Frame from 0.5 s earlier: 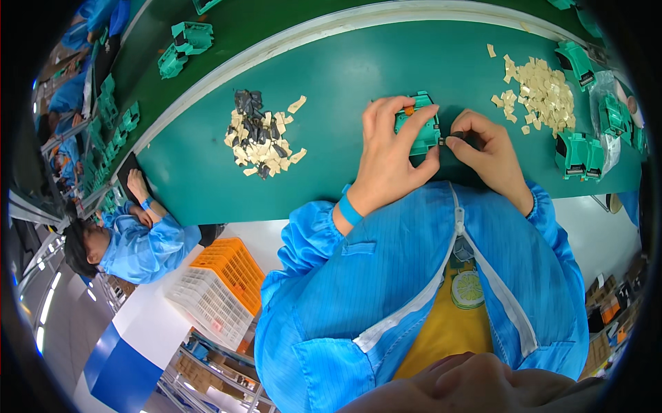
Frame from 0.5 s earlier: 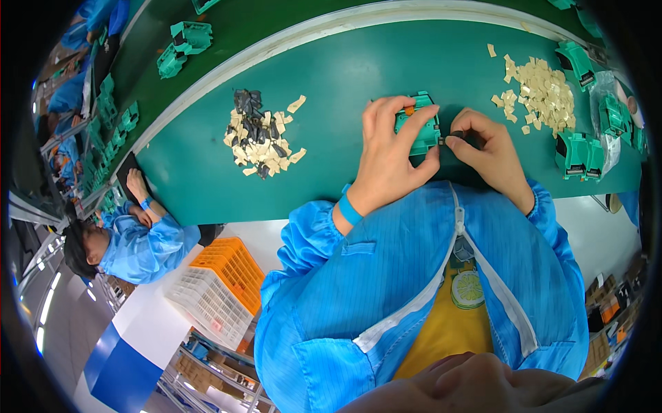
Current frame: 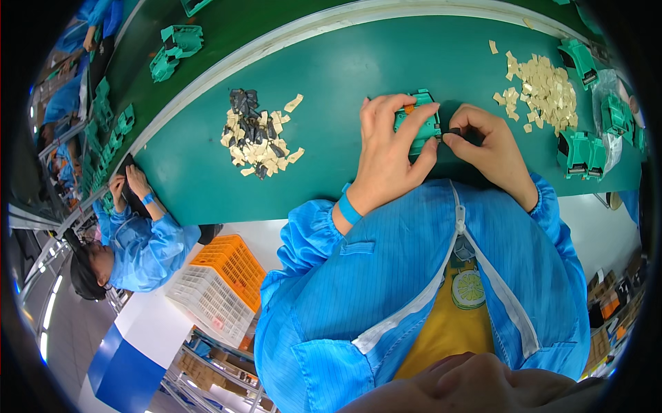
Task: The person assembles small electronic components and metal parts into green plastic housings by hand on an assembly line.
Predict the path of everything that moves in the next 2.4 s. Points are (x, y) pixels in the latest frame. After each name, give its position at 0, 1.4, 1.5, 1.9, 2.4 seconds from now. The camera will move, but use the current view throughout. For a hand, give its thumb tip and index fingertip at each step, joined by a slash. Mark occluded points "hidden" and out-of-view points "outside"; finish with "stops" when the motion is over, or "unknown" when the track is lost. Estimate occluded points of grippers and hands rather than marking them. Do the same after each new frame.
small black tape piece: (442, 137) (440, 135) (438, 144) (431, 146) (427, 147)
left hand: (426, 143)/(434, 110) (433, 148)/(429, 101) (435, 155)/(423, 99) (417, 156)/(415, 108) (415, 155)/(412, 108)
right hand: (448, 139)/(456, 138) (450, 132)/(455, 132) (448, 141)/(452, 144) (441, 147)/(450, 151) (438, 148)/(444, 152)

